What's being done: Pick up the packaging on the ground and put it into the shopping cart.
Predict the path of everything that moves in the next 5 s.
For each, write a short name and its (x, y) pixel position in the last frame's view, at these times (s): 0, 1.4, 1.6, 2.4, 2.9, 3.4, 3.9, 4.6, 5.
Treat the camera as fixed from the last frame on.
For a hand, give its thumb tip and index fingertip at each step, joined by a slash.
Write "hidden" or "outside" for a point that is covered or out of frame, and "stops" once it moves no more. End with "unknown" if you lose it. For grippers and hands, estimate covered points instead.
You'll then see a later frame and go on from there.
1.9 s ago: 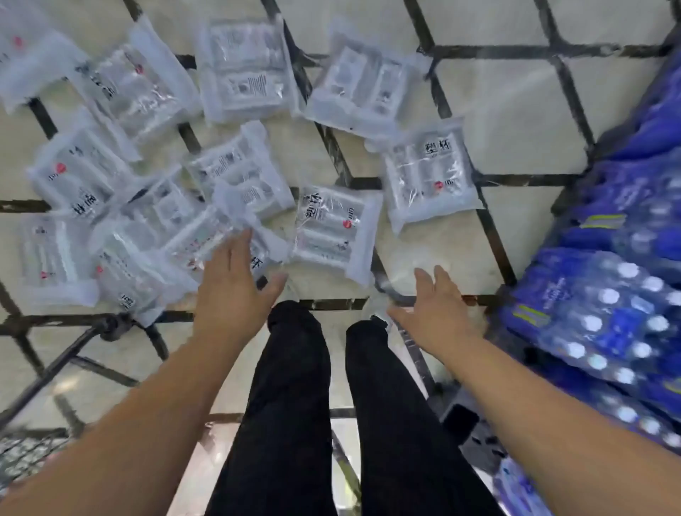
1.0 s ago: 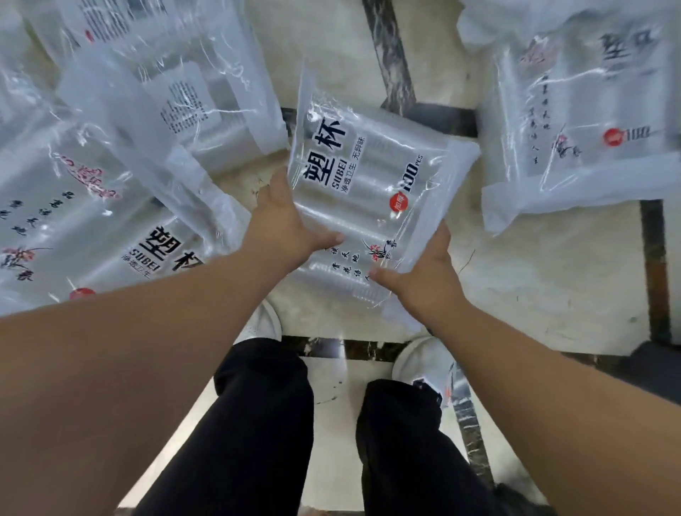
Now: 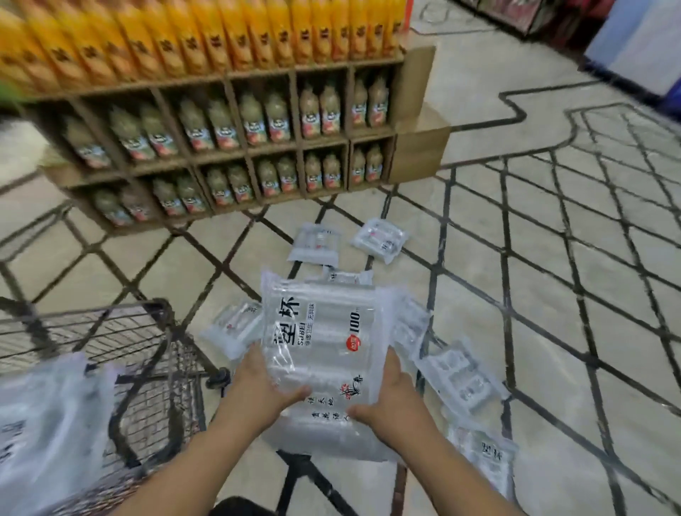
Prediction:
clear pack of plastic cups: (325, 362) outside outside outside outside (2, 504) (106, 511) (127, 488) (157, 442)
metal wire shopping cart: (96, 404) (96, 404) (96, 404) (96, 404) outside outside (73, 483) (75, 476) (235, 359)
left hand: (314, 389)/(263, 339) outside outside outside outside outside/(22, 509) outside outside/(126, 504) outside/(119, 499)
right hand: (344, 411)/(384, 342) outside outside/(2, 433) (14, 461)/(33, 397) (90, 455)/(130, 410) (149, 467)/(181, 422) (246, 471)/(260, 425) (250, 468)/(266, 424) (226, 508)/(256, 456)

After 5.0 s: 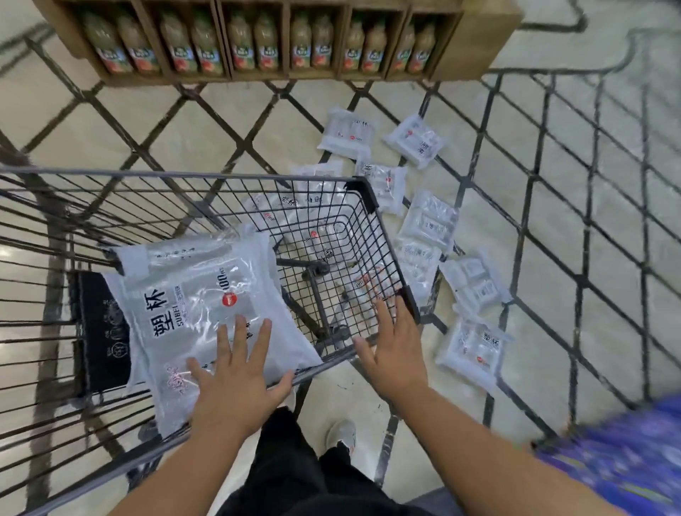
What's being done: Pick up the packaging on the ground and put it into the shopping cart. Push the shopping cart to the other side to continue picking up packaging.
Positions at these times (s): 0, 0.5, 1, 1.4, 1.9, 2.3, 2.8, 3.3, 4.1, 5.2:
clear pack of plastic cups: (473, 349) (473, 349) (473, 349) (473, 349) (473, 349) (478, 348) (481, 357) (579, 314) (281, 248) (193, 260)
left hand: (292, 369)/(261, 319) (373, 340)/(353, 270) (565, 400)/(547, 323) (620, 354)/(603, 309) (519, 340)/(505, 316) (470, 346)/(458, 323) (479, 355)/(466, 325) (590, 328)/(554, 276) (240, 297)/(137, 234) (155, 287)/(21, 249)
right hand: (358, 335)/(379, 299) (500, 435)/(526, 417) (584, 483)/(617, 494) (670, 444)/outside (558, 391)/(574, 389) (493, 367)/(512, 362) (498, 376)/(518, 374) (631, 349)/(649, 324) (322, 285)/(357, 219) (261, 285)/(260, 200)

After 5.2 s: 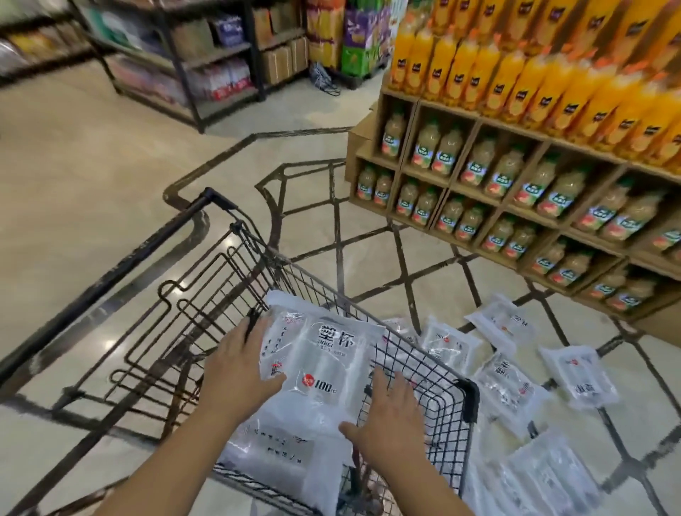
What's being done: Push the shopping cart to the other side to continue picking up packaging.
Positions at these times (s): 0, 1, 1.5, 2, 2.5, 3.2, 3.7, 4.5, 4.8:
left hand: (287, 371)/(257, 311) outside outside outside outside (177, 128)/(201, 109) (279, 125)/(299, 114) (407, 182)/(439, 180) (433, 213)/(463, 214)
right hand: (340, 419)/(380, 361) outside outside outside (23, 186)/(68, 166) (187, 157)/(223, 156) (277, 156)/(307, 160) (373, 216)/(394, 236) (416, 255)/(442, 281)

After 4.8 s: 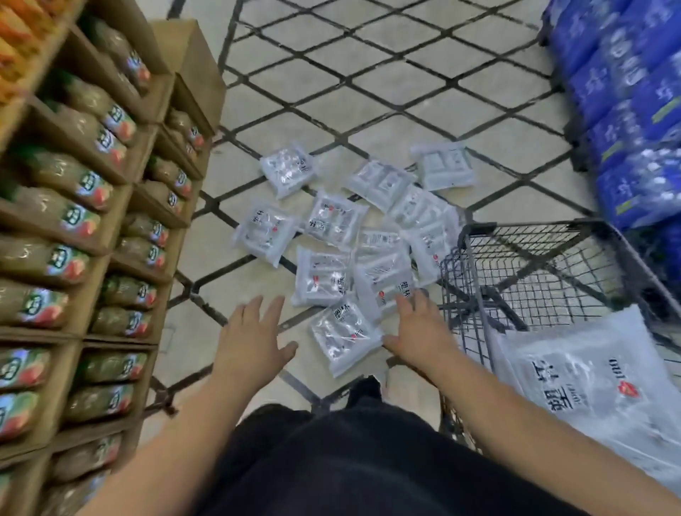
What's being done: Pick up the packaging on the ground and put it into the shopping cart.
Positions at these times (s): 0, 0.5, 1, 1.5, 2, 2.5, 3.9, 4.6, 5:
clear pack of plastic cups: (345, 333) (345, 333) (342, 331) (325, 325) (343, 255) (489, 296) (610, 470) stops
left hand: (296, 338)/(275, 293) (315, 319)/(300, 302) (331, 346)/(311, 336) (314, 328)/(289, 317) (312, 244)/(292, 205) (492, 271)/(481, 212) (497, 270)/(496, 229) (352, 198)/(347, 177) (367, 255)/(363, 239)
right hand: (380, 336)/(400, 289) (360, 322)/(373, 303) (356, 337)/(366, 314) (342, 323)/(359, 299) (365, 254)/(418, 230) (546, 349)/(644, 372) (566, 314)/(623, 297) (388, 255)/(419, 257) (379, 296)/(396, 304)

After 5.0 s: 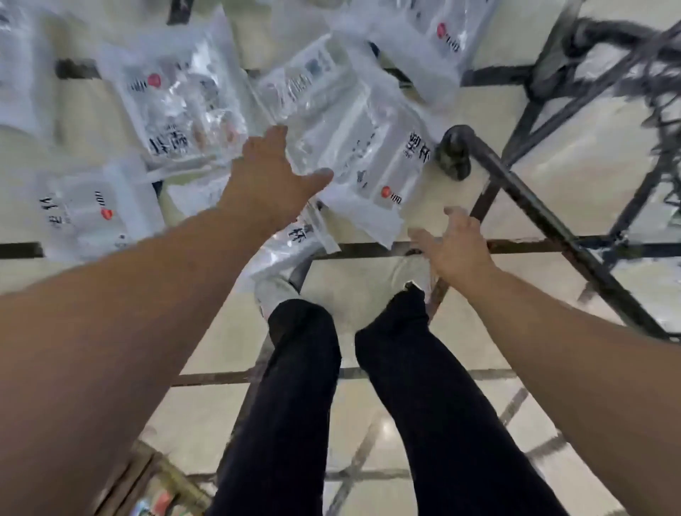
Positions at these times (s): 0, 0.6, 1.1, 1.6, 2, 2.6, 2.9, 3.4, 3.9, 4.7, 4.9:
clear pack of plastic cups: (375, 160) (361, 172) hidden hidden hidden hidden hidden hidden hidden hidden hidden
left hand: (328, 169)/(282, 126) (349, 176)/(302, 139) unknown
right hand: (411, 230)/(446, 212) (371, 200)/(406, 193) unknown

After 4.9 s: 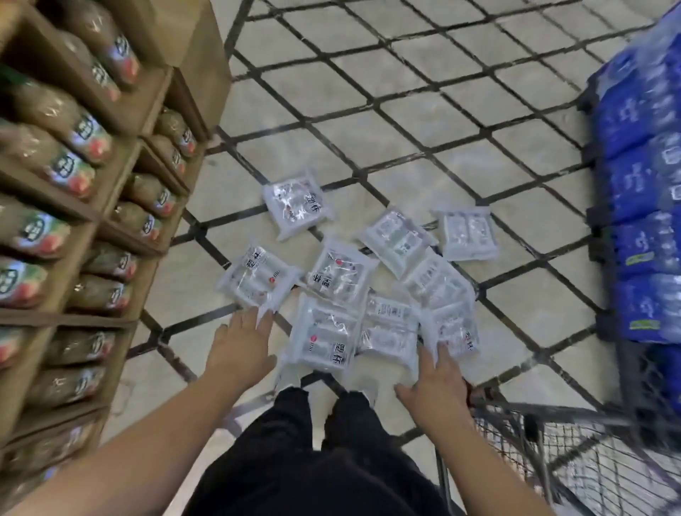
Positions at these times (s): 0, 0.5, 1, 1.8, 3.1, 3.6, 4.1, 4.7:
clear pack of plastic cups: (325, 334) (325, 334) (325, 331) (435, 309) (600, 478) (583, 483) (546, 471) (546, 471)
left hand: (278, 352)/(268, 305) (299, 340)/(290, 317) (313, 349)/(299, 326) (404, 340)/(385, 277) (612, 505)/(636, 447) (612, 511)/(607, 467) (569, 396)/(585, 345) (384, 274)/(385, 228)
right hand: (394, 380)/(423, 341) (345, 351)/(360, 333) (329, 361)/(348, 338) (447, 379)/(516, 342) outside outside (643, 477)/outside (482, 348)/(527, 337)

